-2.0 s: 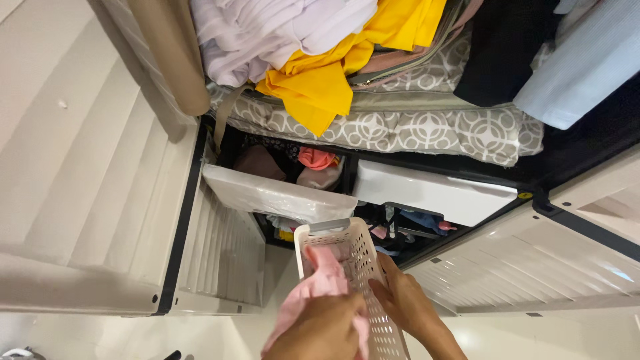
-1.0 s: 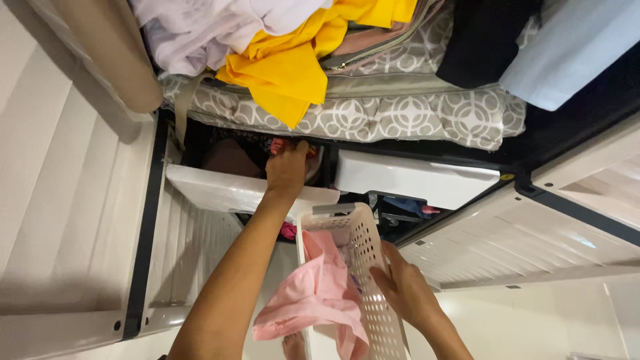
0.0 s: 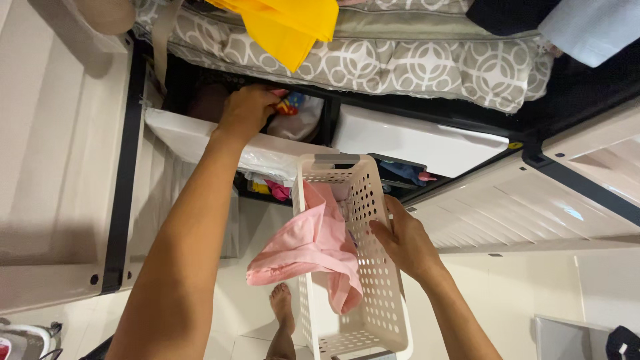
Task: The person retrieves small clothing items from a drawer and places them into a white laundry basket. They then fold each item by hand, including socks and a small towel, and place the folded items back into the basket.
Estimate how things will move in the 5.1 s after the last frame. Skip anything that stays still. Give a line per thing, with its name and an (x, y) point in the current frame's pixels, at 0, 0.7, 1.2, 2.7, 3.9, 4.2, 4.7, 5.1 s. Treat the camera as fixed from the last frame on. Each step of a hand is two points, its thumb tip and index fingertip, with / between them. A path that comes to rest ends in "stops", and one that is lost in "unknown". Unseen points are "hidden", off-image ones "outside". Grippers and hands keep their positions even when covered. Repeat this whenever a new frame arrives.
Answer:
white perforated plastic basket: (352, 260) (351, 262) (352, 262) (355, 286) (339, 250) (340, 249) (345, 252) (349, 254)
blue sock with red trim and yellow print: (288, 103) (288, 103) (282, 95) (339, 273) stops
coral garment: (277, 95) (272, 94) (268, 92) (259, 96) stops
pale grey garment: (298, 122) (298, 122) (298, 122) (298, 122) (280, 99) (282, 99) (298, 101) (298, 101)
left hand: (271, 107)/(279, 99) (284, 116)/(276, 96) (266, 91)/(266, 91) (320, 196)/(323, 186) (273, 97)/(266, 86) (269, 98)/(263, 94) (283, 136)/(270, 120) (287, 158)/(201, 133)
right hand: (373, 222)/(379, 198) (370, 225)/(376, 203) (370, 225)/(377, 201) (367, 244)/(373, 217) (359, 230)/(368, 205) (359, 227)/(364, 201) (366, 229)/(370, 205) (370, 229)/(372, 204)

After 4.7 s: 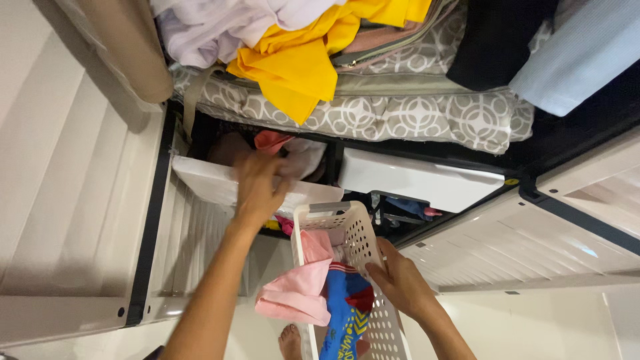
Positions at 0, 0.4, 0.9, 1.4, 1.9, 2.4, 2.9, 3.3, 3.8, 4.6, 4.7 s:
white perforated plastic basket: (350, 288) (353, 290) (354, 282) (351, 272) (364, 290) (359, 343) outside outside outside outside outside
white plastic drawer: (257, 188) (258, 191) (265, 166) (270, 150) (272, 153) (274, 164) (274, 164) (274, 164) (274, 164) hidden hidden
left hand: (291, 179)/(280, 165) (295, 198)/(219, 178) (296, 168)/(227, 148) (303, 152)/(232, 130) (303, 149)/(239, 131) (296, 268)/(279, 241) (258, 355)/(233, 326) outside outside outside outside
right hand: (369, 265)/(373, 242) (372, 265)/(375, 240) (373, 260)/(376, 237) (372, 251)/(375, 230) (386, 266)/(389, 242) (368, 292)/(370, 262) (316, 347)/(314, 317) outside outside outside outside

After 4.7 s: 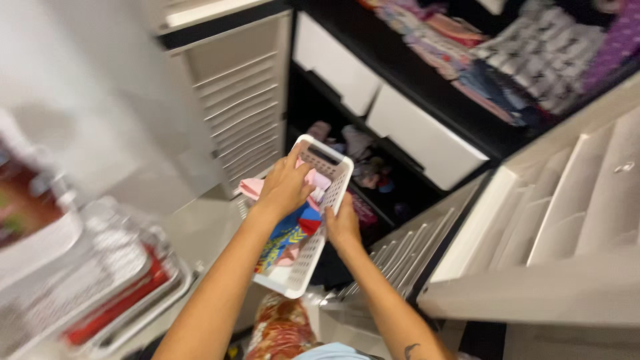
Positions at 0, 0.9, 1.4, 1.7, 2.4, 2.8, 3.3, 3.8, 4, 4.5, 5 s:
white perforated plastic basket: (303, 217) (309, 143) (326, 157) (336, 161) (313, 161) (304, 167) (302, 212) (318, 226) (331, 232) (342, 238) (338, 238)
pink underwear: (254, 189) (254, 189) (254, 189) (254, 189) (254, 189) (254, 189) (254, 189) (254, 189) (254, 189) (254, 189) (347, 216)
left hand: (313, 190)/(312, 170) (317, 138)/(329, 125) (332, 151)/(345, 140) (339, 155)/(352, 147) (315, 150)/(332, 150) (312, 153)/(331, 155) (302, 195)/(312, 202) (312, 210)/(321, 215) (326, 218)/(334, 220) (336, 229)/(342, 229) (347, 233)/(350, 232)
right hand: (328, 207)/(339, 193) (339, 155)/(354, 149) (353, 170)/(366, 166) (361, 176)/(374, 173) (329, 185)/(346, 189) (319, 192)/(333, 197) (307, 236)/(319, 243) (324, 249)/(335, 254) (340, 252)/(350, 256) (356, 250)/(366, 252) (354, 243)/(366, 245)

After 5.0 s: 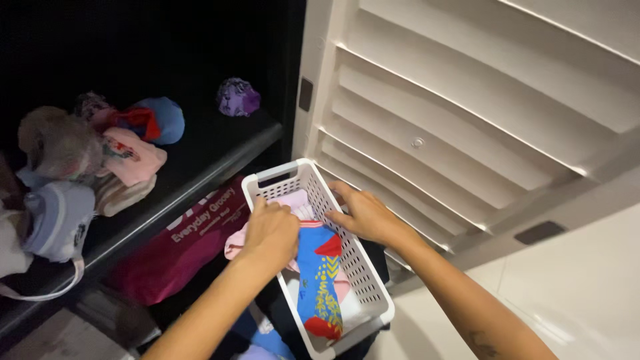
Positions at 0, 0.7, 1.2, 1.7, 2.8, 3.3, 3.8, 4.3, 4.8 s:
pink underwear: (245, 242) (286, 255) (290, 241) (266, 220) (213, 156) (302, 165) (214, 64) outside outside
left hand: (292, 238)/(288, 232) (287, 215)/(300, 205) (288, 214)/(294, 186) (210, 221)/(204, 191) outside (120, 187)/(139, 170) outside outside (113, 352)/(105, 350)
right hand: (329, 215)/(328, 187) (329, 222)/(318, 193) (314, 223)/(325, 211) (321, 204)/(320, 189) (285, 102)/(283, 95) (338, 92)/(330, 87) (264, 32)/(258, 31) (201, 276)/(198, 277) (187, 258)/(188, 257)

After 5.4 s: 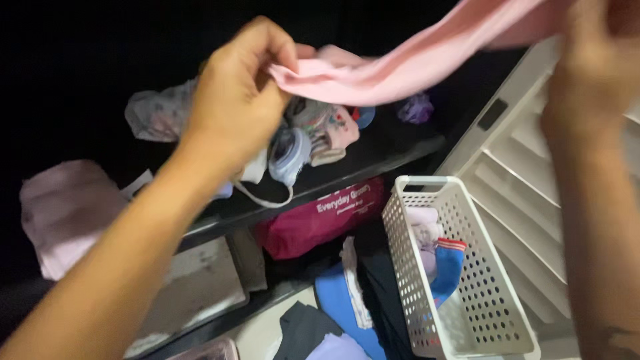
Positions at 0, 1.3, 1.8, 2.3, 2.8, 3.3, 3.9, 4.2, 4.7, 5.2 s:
pink underwear: (410, 65) (291, 119) (359, 93) (339, 104) (342, 89) (491, 48) (418, 205) (441, 201) (426, 204) (431, 208)
left hand: (289, 85)/(289, 75) (244, 152)/(235, 132) (344, 101)/(346, 79) (300, 107)/(332, 90) (327, 91)/(331, 67) (398, 113)/(388, 84) (360, 196)/(421, 193) (363, 199)/(423, 203) (365, 204)/(414, 188) (407, 210)/(417, 193)
right hand: (530, 24)/(519, 21) (332, 82)/(335, 70) (303, 139)/(309, 101) (343, 100)/(327, 94) (347, 104)/(351, 83) (529, 16)/(512, 30) (409, 266)/(405, 231) (427, 226)/(410, 225) (426, 242)/(428, 216) (437, 218)/(413, 217)

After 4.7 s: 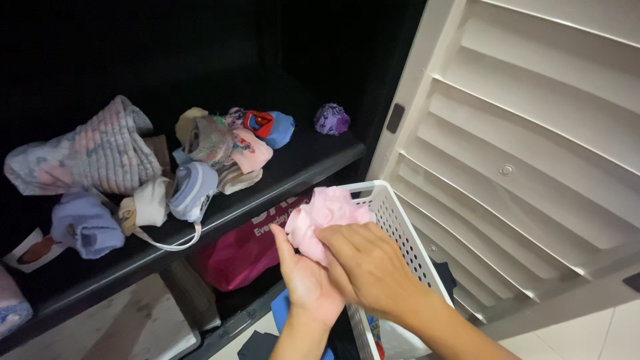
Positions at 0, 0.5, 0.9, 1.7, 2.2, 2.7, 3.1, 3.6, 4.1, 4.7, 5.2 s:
pink underwear: (325, 220) (336, 224) (293, 243) (302, 238) (335, 233) (360, 212) (360, 221) (363, 225) (367, 217) stops
blue sock with red trim and yellow print: (374, 330) (374, 330) (374, 330) (374, 330) (374, 330) (374, 330) (374, 330) (374, 330) (412, 277) (446, 203) (455, 156)
rolled light blue sock with red cuff: (270, 127) (270, 127) (270, 127) (270, 127) (270, 127) (270, 127) (270, 127) (270, 127) (270, 127) (276, 128) (298, 116)
left hand: (273, 227)/(325, 203) (310, 229)/(327, 207) (281, 244)/(284, 226) (302, 242)/(296, 221) (296, 217)/(325, 203) (351, 238)/(342, 208) (344, 255)/(340, 215) (349, 256)/(343, 217) (360, 253)/(350, 222) (265, 137)/(250, 121) (272, 101)/(271, 99)
right hand: (328, 259)/(325, 233) (345, 230)/(327, 231) (308, 269)/(311, 245) (315, 256)/(313, 220) (327, 263)/(320, 214) (365, 207)/(362, 199) (356, 213)/(346, 211) (346, 226)/(338, 211) (399, 268)/(372, 256) (412, 216)/(406, 211) (416, 149)/(402, 145)

